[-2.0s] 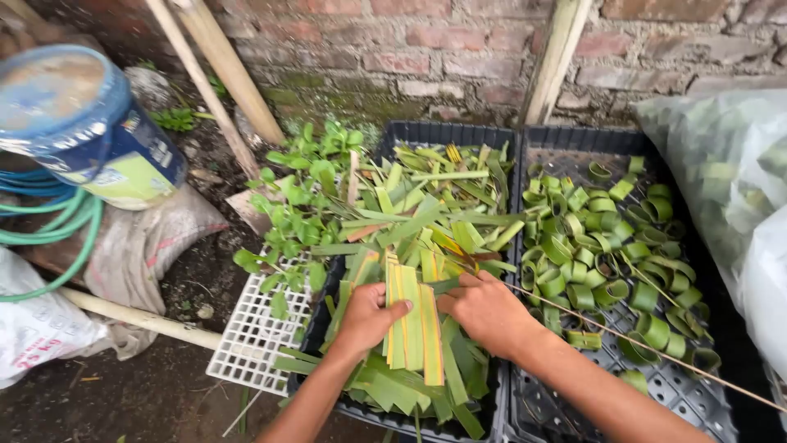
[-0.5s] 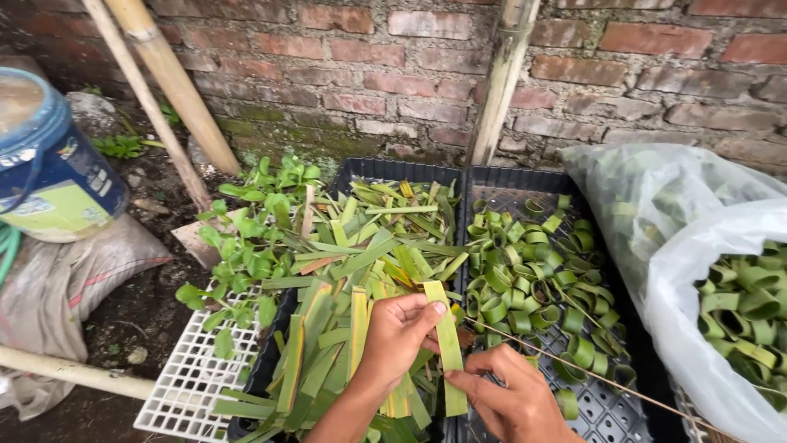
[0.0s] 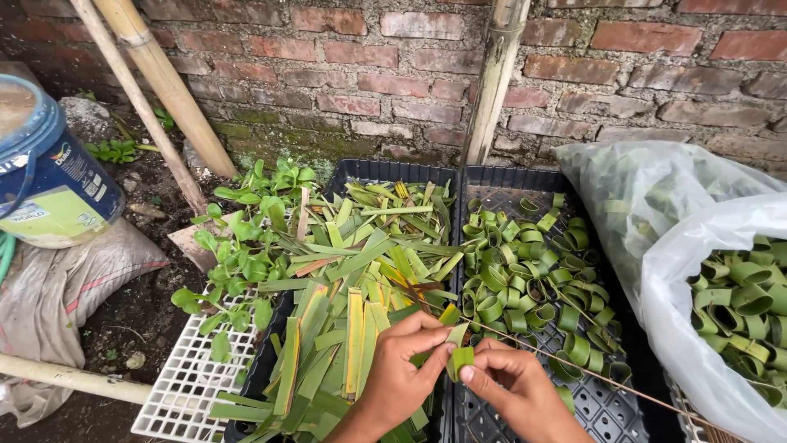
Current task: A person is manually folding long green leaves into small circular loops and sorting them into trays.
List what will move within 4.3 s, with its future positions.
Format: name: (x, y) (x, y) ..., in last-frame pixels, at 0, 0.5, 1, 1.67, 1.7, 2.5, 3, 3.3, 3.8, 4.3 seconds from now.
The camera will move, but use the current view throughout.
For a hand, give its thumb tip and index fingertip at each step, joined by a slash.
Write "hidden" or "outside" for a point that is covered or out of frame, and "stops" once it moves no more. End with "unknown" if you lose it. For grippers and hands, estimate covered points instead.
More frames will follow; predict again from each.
yellow-green leaf strip: (461, 361) (461, 379) (456, 362) (346, 342) (340, 342) (480, 335) (482, 340) (494, 352) (498, 353) (499, 357)
long thin stick: (590, 373) (590, 373) (590, 373) (533, 355) (531, 354) (633, 399) (621, 416) (620, 421) (617, 431) (615, 441)
left hand: (454, 342)/(463, 330) (446, 363)/(462, 353) (439, 360)/(439, 327) (351, 354)/(359, 361) (344, 352)/(356, 353) (483, 344)/(492, 348) (483, 354)/(486, 333) (482, 358)/(491, 352) (483, 363)/(497, 358) (487, 366)/(495, 350)
right hand: (460, 370)/(476, 393) (458, 381)/(461, 396) (459, 376)/(458, 384) (380, 316)/(379, 306) (377, 298)/(377, 287) (510, 358)/(506, 356) (503, 366)/(505, 362) (504, 374)/(502, 363) (507, 378)/(508, 377) (503, 378)/(505, 382)

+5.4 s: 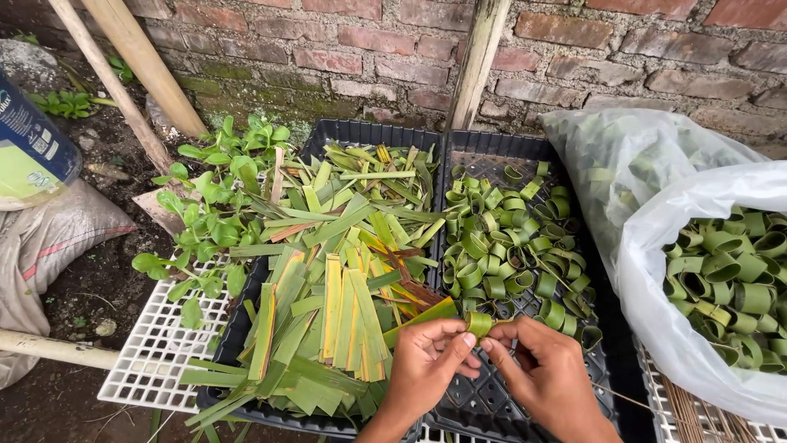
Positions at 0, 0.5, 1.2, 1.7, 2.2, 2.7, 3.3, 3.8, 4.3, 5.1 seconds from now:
yellow-green leaf strip: (478, 325) (481, 325) (484, 343) (486, 345) (482, 343) (481, 337) (474, 337) (480, 354) (472, 338) (481, 340)
long thin stick: (609, 391) (609, 392) (614, 380) (618, 383) (622, 382) (617, 379) (625, 395) (623, 388) (623, 384) (624, 379)
left hand: (475, 338)/(478, 334) (476, 339)/(481, 328) (471, 337)/(478, 334) (468, 336)/(476, 331) (469, 336)/(476, 334) (472, 347)/(471, 332) (469, 346)/(472, 340) (474, 361)/(483, 363) (465, 338)/(473, 340) (480, 354)/(484, 353)
right hand: (485, 344)/(488, 343) (487, 343)/(485, 335) (493, 350)/(490, 348) (494, 353)/(494, 355) (488, 351)/(488, 354) (487, 348)/(488, 348) (483, 355)/(482, 347) (484, 364)/(476, 361) (487, 350)/(487, 354) (488, 356)/(488, 354)

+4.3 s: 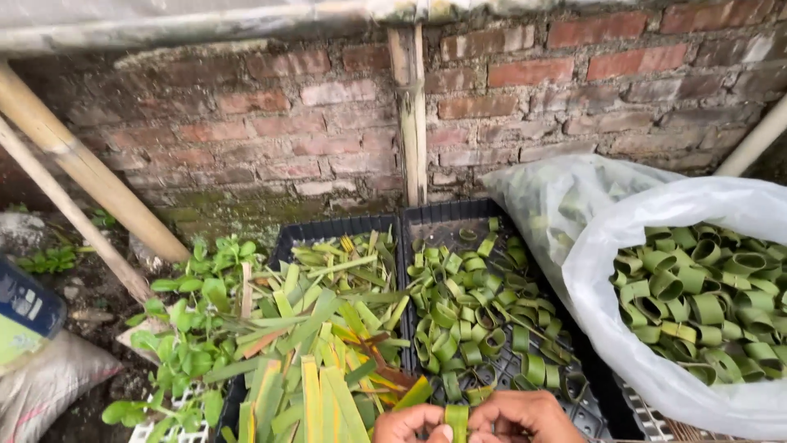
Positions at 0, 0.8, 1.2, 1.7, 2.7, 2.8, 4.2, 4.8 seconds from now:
yellow-green leaf strip: (456, 421) (465, 422) (461, 413) outside hidden hidden hidden hidden
long thin stick: outside (606, 435) (620, 439) outside hidden hidden hidden hidden
left hand: (453, 422)/(462, 421) (468, 438)/(473, 435) (462, 432)/(459, 433) outside (445, 313)/(454, 285) (414, 325)/(424, 300) (393, 321)/(388, 307) (400, 334)/(400, 321)
right hand: (469, 434)/(472, 437) (473, 440)/(474, 436) (502, 436)/(496, 419) outside unknown

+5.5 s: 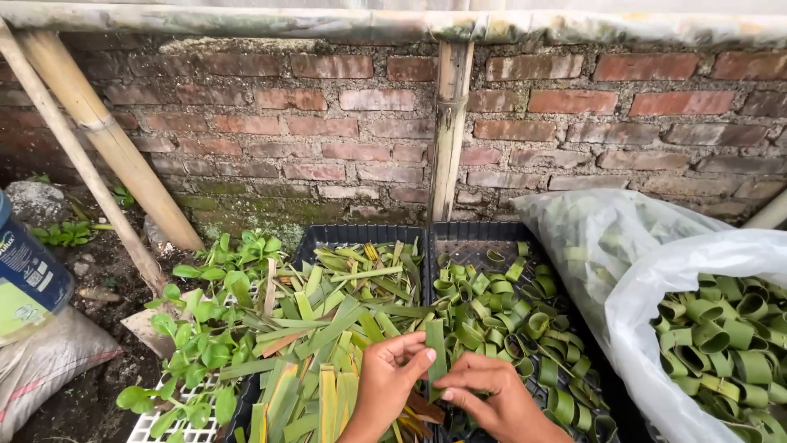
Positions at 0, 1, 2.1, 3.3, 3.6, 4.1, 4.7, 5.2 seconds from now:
dark green leaf strip: (435, 353) (457, 375) (461, 362) (457, 362) (449, 360) (426, 347) (443, 359) (451, 367)
left hand: (433, 352)/(427, 331) (439, 365)/(449, 361) (454, 375)/(457, 365) (457, 377)/(458, 362) (449, 366)/(452, 361) (426, 353)/(430, 353) (450, 369)/(458, 360) (457, 377)/(464, 363)
right hand: (441, 391)/(430, 381) (455, 376)/(462, 406) (468, 372)/(456, 361) (466, 381)/(459, 362) (466, 384)/(462, 363) outside (497, 385)/(475, 373) (476, 384)/(469, 372)

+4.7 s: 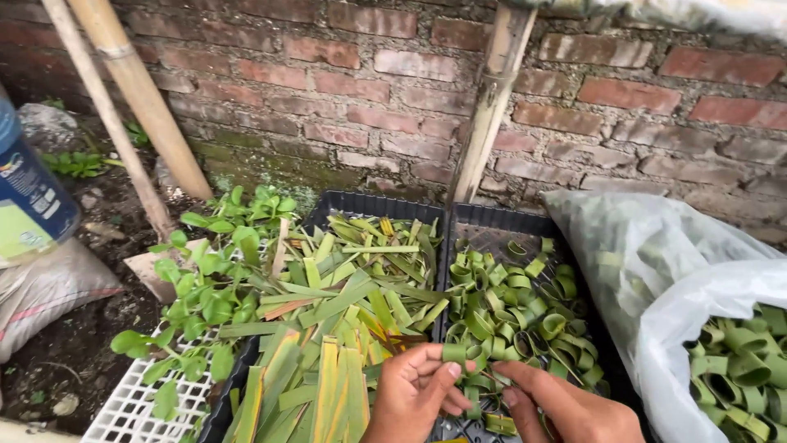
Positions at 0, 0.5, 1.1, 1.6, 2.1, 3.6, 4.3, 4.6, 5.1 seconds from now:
dark green leaf strip: (454, 354) (460, 364) (458, 364) (463, 371) (469, 379) (465, 366) (467, 371) stops
long thin stick: hidden outside hidden hidden hidden (602, 436) (610, 441) stops
left hand: (459, 367)/(469, 358) (465, 376)/(473, 362) (464, 377)/(472, 367) (463, 379)/(473, 366) (467, 384)/(479, 378) (460, 380)/(458, 354) (464, 386)/(462, 369) (460, 387)/(460, 372) (462, 387)/(464, 379)
right hand: (513, 393)/(490, 377) (485, 387)/(478, 372) (483, 391)/(476, 375) (477, 386)/(474, 380) (480, 389)/(478, 390) (477, 383)/(474, 374) (474, 385)/(475, 383) (477, 387)/(477, 388) (476, 390)/(478, 393)

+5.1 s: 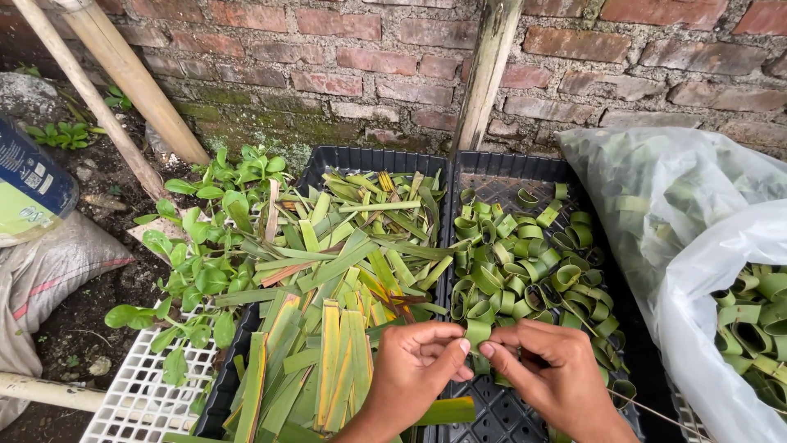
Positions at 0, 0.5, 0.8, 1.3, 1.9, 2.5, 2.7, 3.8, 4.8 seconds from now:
dark green leaf strip: (478, 332) (471, 350) (473, 346) (475, 345) (473, 335) (464, 331) (452, 324) (453, 314) hidden
long thin stick: (630, 401) (627, 398) (632, 403) (634, 403) (640, 396) (637, 406) (640, 411) (648, 419) (540, 381)
left hand: (469, 345)/(471, 336) (466, 354)/(469, 368) (469, 349)/(474, 356) (470, 349)/(476, 353) (475, 353)/(479, 334) (472, 348)/(477, 348) (459, 343)/(465, 335) (452, 329)/(456, 317) (319, 326)/(318, 298)
right hand: (484, 348)/(485, 351) (476, 365)/(479, 367) (480, 363)/(483, 360) (482, 357)/(483, 359) (485, 351)/(488, 348) (479, 355)/(477, 348) (484, 352)/(478, 342) (497, 344)/(502, 339) (562, 403)/(555, 382)

